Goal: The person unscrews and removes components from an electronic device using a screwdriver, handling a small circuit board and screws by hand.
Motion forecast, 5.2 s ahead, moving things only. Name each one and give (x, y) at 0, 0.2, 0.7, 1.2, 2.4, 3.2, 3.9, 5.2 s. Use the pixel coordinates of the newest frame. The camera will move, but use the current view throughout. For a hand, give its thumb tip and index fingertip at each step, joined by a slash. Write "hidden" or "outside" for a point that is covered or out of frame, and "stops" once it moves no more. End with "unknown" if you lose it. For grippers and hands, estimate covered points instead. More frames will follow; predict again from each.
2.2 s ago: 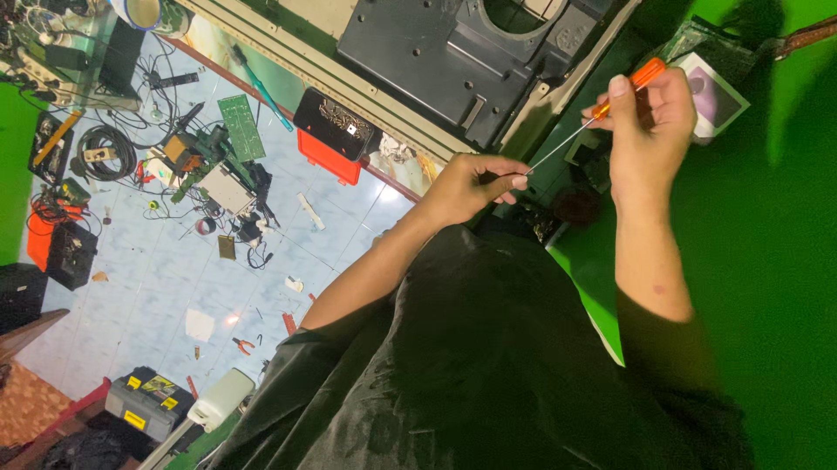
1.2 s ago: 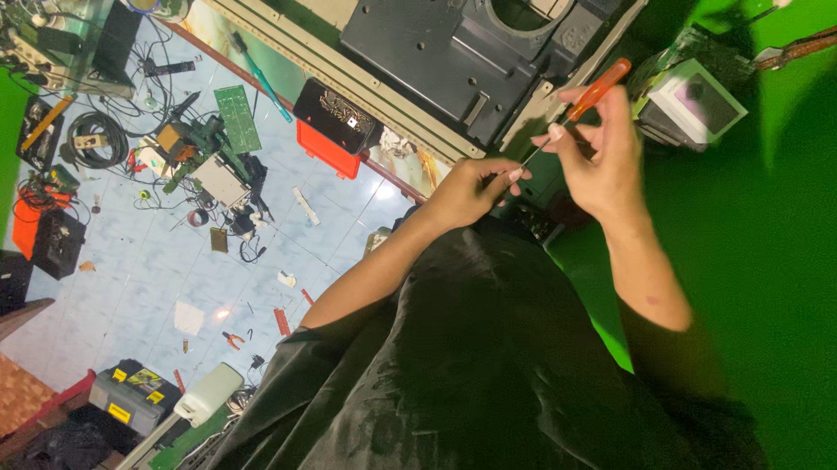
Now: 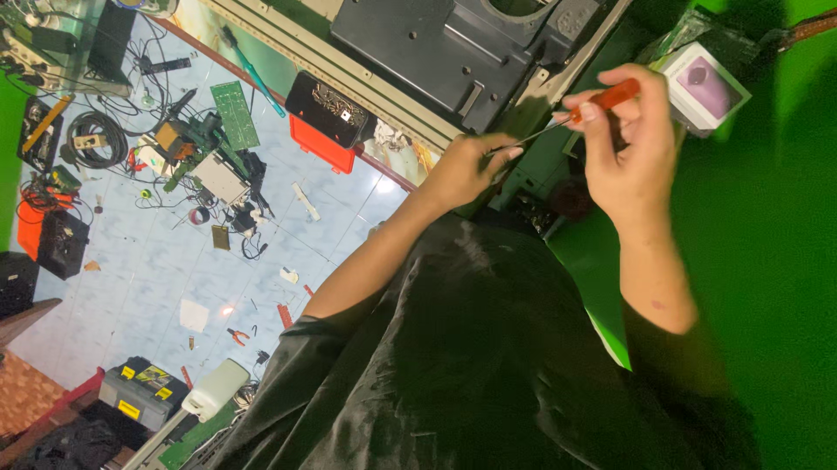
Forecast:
orange-handled screwdriver: (579, 114) (584, 95) (569, 93) (572, 93) (548, 90) (543, 89) (541, 85) (538, 84)
left hand: (516, 154)/(521, 141) (487, 139)/(498, 116) (470, 151)/(481, 110) (477, 142)/(486, 110) (526, 106)/(539, 96) (525, 100)/(536, 90) (526, 105)/(539, 95) (518, 102)/(533, 90)
right hand: (587, 103)/(601, 84) (582, 95)/(598, 83) (569, 92)/(578, 75) (567, 90)/(576, 73) (539, 97)/(556, 76) (538, 90)/(543, 68) (550, 79)/(547, 52) (527, 80)/(548, 67)

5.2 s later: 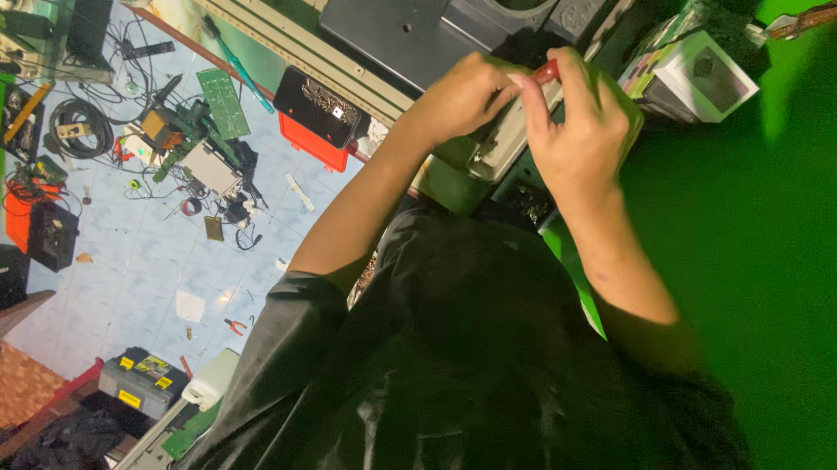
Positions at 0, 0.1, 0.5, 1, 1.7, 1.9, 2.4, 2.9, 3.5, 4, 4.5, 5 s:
orange-handled screwdriver: (543, 74) (556, 71) (546, 82) (547, 90) (561, 87) (553, 71) (559, 79) (551, 81) (550, 77) (544, 74) (552, 69) (557, 75)
left hand: (521, 94)/(537, 82) (525, 94)/(535, 87) (532, 98)/(535, 95) (531, 105)/(538, 97) (545, 106)/(544, 105) (531, 107)/(529, 104) (530, 105)/(536, 95) (533, 100)/(535, 89) (536, 97)/(549, 72) (539, 85)/(537, 76) (550, 92)/(542, 67) (545, 90)/(539, 79)
right hand: (532, 69)/(553, 55) (539, 65)/(558, 56) (560, 69)/(564, 59) (563, 84)/(562, 56) (581, 63)/(580, 53) (551, 68)/(550, 52) (544, 68)/(565, 65) (561, 84)/(559, 58) (567, 75)/(567, 57) (560, 75)/(551, 38) (576, 65)/(575, 37) (560, 82)/(560, 47)

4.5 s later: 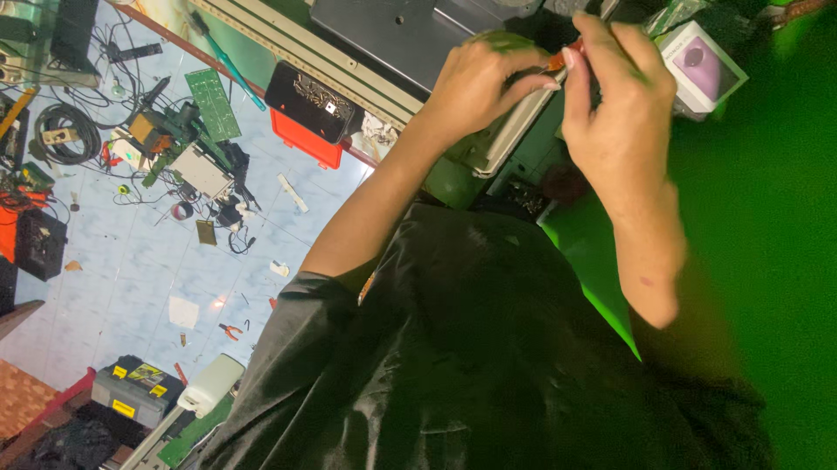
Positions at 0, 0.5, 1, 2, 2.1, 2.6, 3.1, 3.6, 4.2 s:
orange-handled screwdriver: (555, 63) (559, 69) (557, 69) (558, 82) (560, 78) (564, 81) (564, 80) (564, 84) (583, 79)
left hand: (552, 86)/(543, 62) (546, 84)/(540, 74) (551, 86)/(554, 58) (540, 95)/(545, 79) (541, 99)/(545, 81) (539, 96)/(536, 80) (523, 96)/(538, 87) (531, 100)/(535, 79) (481, 126)/(505, 83)
right hand: (579, 58)/(578, 30) (563, 75)/(564, 39) (577, 67)/(578, 9) (543, 83)/(555, 49) (549, 78)/(561, 28) (549, 80)/(565, 43) (562, 88)/(564, 50) (542, 83)/(549, 71) (559, 75)/(568, 67)

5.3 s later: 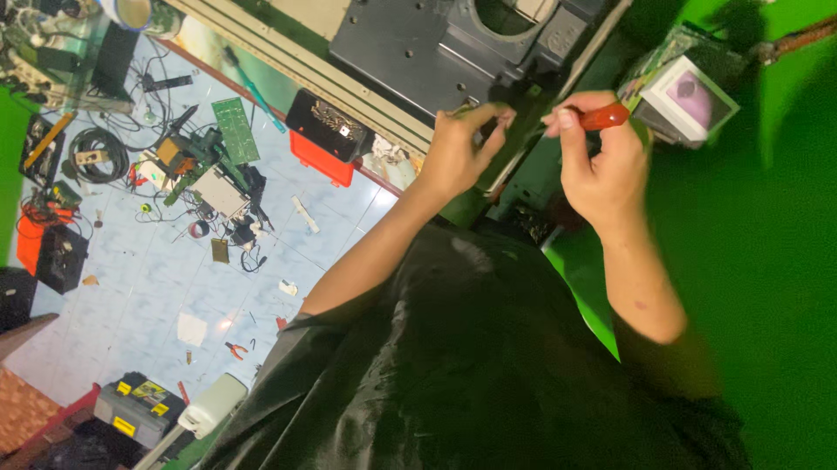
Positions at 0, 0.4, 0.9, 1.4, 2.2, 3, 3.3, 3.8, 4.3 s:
orange-handled screwdriver: (587, 120) (456, 111) (332, 130) (294, 93) (348, 161) (566, 109) (564, 110) (552, 123) (586, 78)
left hand: (503, 131)/(509, 112) (437, 131)/(433, 100) (294, 137)/(298, 110) (227, 113)/(242, 101) (336, 173)/(337, 160) (520, 123)/(529, 111) (529, 123)/(539, 107) (520, 129)/(531, 111) (551, 94)/(560, 74)
right hand: (566, 109)/(564, 114) (440, 123)/(438, 113) (304, 138)/(308, 128) (278, 98)/(288, 93) (325, 158)/(334, 144) (561, 105)/(574, 88) (560, 111)/(570, 95) (548, 123)/(556, 109) (579, 75)/(589, 58)

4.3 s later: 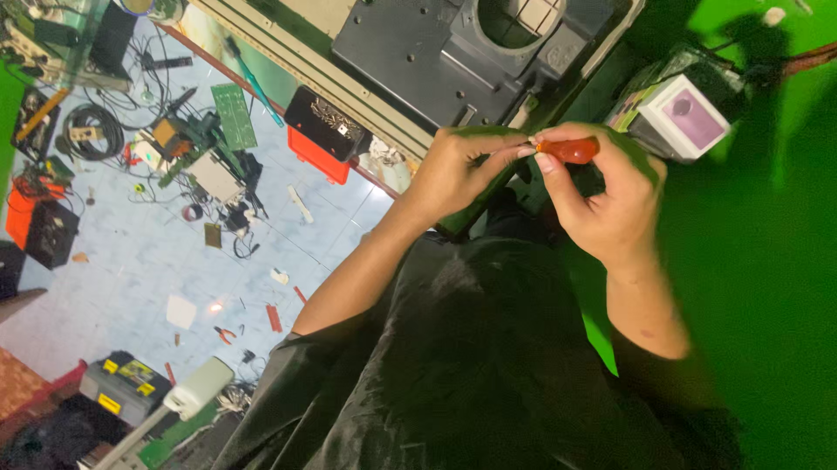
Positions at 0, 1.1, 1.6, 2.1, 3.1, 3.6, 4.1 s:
orange-handled screwdriver: (552, 149) (606, 69) (601, 75) (601, 74) (603, 80) (598, 73) (605, 77)
left hand: (522, 154)/(531, 136) (574, 94)/(583, 79) (562, 103)/(573, 85) (558, 108)/(575, 84) (557, 110)/(572, 87) (566, 98)/(569, 84) (584, 97)/(580, 82)
right hand: (545, 151)/(553, 139) (607, 74)/(607, 54) (604, 80)/(600, 63) (603, 78)/(599, 60) (605, 89)/(602, 51) (618, 63)/(604, 41) (622, 70)/(611, 34)

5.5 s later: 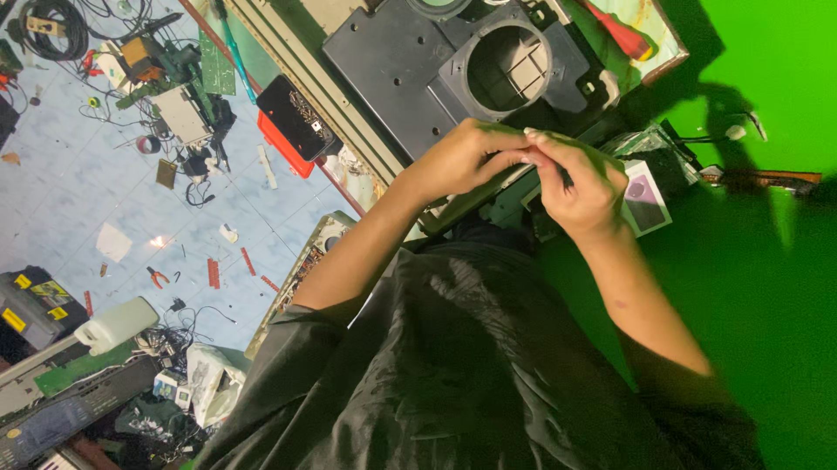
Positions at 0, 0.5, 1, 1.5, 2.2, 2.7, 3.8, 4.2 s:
orange-handled screwdriver: (536, 148) (545, 142) (534, 142) (535, 139) (536, 141) (537, 150) (544, 145) (552, 138)
left hand: (526, 162)/(535, 153) (531, 156)/(540, 139) (527, 154)/(533, 139) (532, 154)/(538, 136) (543, 153)/(541, 125) (535, 167)/(540, 142) (538, 160)/(539, 133) (541, 154)/(553, 118)
right hand: (540, 144)/(541, 133) (533, 141)/(548, 121) (538, 140)/(534, 118) (531, 147)/(541, 115) (540, 145)/(543, 112) (538, 155)/(541, 135) (538, 149)/(542, 113) (548, 145)/(568, 115)

